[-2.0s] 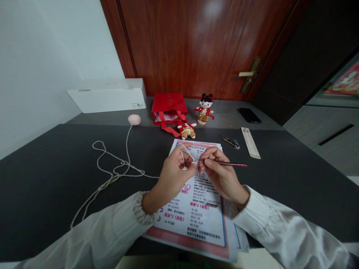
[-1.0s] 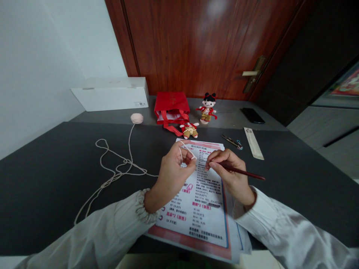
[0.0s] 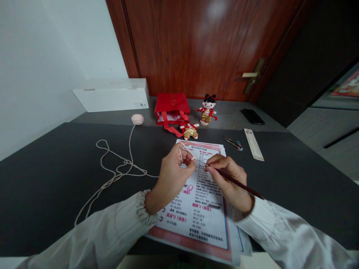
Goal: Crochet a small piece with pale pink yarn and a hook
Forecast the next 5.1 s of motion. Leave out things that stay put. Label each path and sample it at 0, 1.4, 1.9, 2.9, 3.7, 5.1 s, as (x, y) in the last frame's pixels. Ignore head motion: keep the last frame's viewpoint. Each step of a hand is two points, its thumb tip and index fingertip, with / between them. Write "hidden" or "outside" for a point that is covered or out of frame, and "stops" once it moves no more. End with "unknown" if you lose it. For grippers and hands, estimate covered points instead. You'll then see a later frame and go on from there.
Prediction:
crochet hook with dark red handle: (233, 180) (218, 188) (224, 172) (218, 181) (222, 177) (210, 185)
right hand: (208, 170)/(211, 173) (200, 174)/(201, 178) (203, 165)/(207, 168) (199, 169)/(200, 170) (201, 168)/(203, 168) (199, 173)/(194, 172)

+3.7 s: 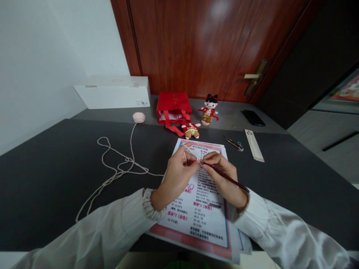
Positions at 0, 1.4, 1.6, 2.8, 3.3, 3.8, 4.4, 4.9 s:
crochet hook with dark red handle: (224, 176) (213, 184) (215, 184) (227, 172) (230, 166) (230, 169) (227, 167) (223, 187)
left hand: (201, 161)/(196, 145) (200, 160)/(196, 146) (200, 161)/(193, 144) (190, 158)/(197, 140) (192, 160)/(200, 142) (192, 161)/(200, 148) (193, 158)/(197, 144) (193, 157)/(199, 155)
right hand: (204, 166)/(206, 166) (201, 172)/(196, 171) (201, 171)/(197, 171) (207, 164)/(209, 168) (210, 159)/(213, 167) (210, 163)/(213, 169) (209, 159)/(214, 165) (206, 176)/(205, 180)

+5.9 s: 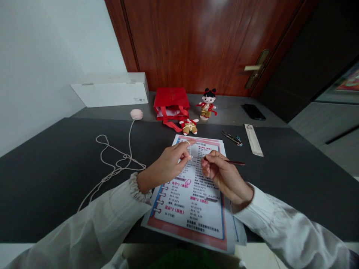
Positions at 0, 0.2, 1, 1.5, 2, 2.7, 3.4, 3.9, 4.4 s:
crochet hook with dark red handle: (223, 161) (227, 169) (231, 162) (231, 163) (227, 158) (220, 157) (223, 156) (221, 156) (231, 162)
left hand: (189, 157)/(194, 154) (189, 157)/(189, 158) (192, 160)/(189, 160) (190, 159)/(190, 160) (193, 162)/(193, 160) (199, 158)/(196, 138) (199, 159)/(196, 139) (197, 161)/(197, 138) unknown
right hand: (204, 156)/(209, 162) (205, 161)/(208, 166) (209, 157)/(213, 163) (206, 159)/(210, 164) (207, 158)/(213, 161) (208, 152)/(213, 157) (206, 153)/(212, 157) (208, 154)/(213, 156) (209, 162)/(214, 164)

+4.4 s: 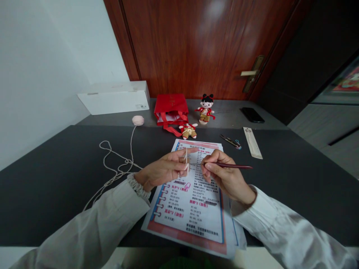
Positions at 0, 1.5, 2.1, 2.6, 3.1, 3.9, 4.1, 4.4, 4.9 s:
crochet hook with dark red handle: (225, 165) (216, 161) (220, 165) (213, 187) (222, 170) (224, 165) (218, 162) (219, 160) (222, 162)
right hand: (205, 165)/(210, 167) (202, 158)/(207, 162) (201, 159)/(204, 164) (196, 172)/(194, 173) (201, 165)/(205, 166) (206, 167)/(210, 167) (206, 163)/(210, 164) (206, 159)/(211, 161) (204, 158)/(207, 162)

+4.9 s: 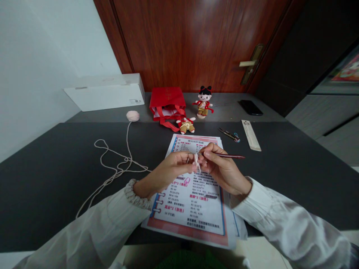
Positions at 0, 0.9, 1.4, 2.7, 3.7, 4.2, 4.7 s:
crochet hook with dark red handle: (222, 155) (224, 158) (222, 157) (200, 164) hidden hidden hidden
small pale pink crochet piece: (196, 160) (197, 158) (197, 163) (177, 154) (173, 149) stops
pink stitch marker: (187, 180) (187, 180) (187, 180) (183, 179) (177, 151) stops
left hand: (201, 168)/(202, 169) (200, 164)/(196, 171) (202, 172)/(202, 178) (180, 153)/(182, 157) (175, 149)/(180, 149) (173, 150)/(175, 151) (173, 149)/(175, 150)
right hand: (203, 152)/(206, 156) (202, 155)/(205, 157) (201, 157)/(204, 160) (189, 184)/(184, 188) (172, 153)/(174, 157) (177, 153)/(177, 157) (178, 154)/(175, 155)

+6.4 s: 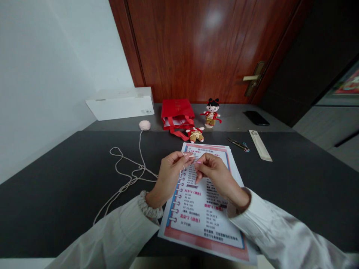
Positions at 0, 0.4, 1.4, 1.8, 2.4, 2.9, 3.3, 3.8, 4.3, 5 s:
small pale pink crochet piece: (190, 155) (189, 156) (190, 159) (190, 158) (190, 160) (192, 163) stops
left hand: (193, 157)/(193, 159) (195, 158)/(195, 162) (193, 160)/(194, 164) (193, 161)/(194, 165) (192, 163)/(193, 167) (192, 164)/(195, 168) (193, 165)/(195, 168) (194, 166)/(197, 169) (195, 167)/(199, 172) (194, 167)/(198, 168)
right hand: (192, 163)/(197, 167) (189, 164)/(191, 167) (194, 164)/(199, 162) (193, 167)/(199, 165) (193, 169)/(199, 164) (194, 169)/(199, 165) (195, 170)/(200, 165) (195, 169)/(200, 164) (194, 163)/(201, 161) (195, 159)/(199, 159)

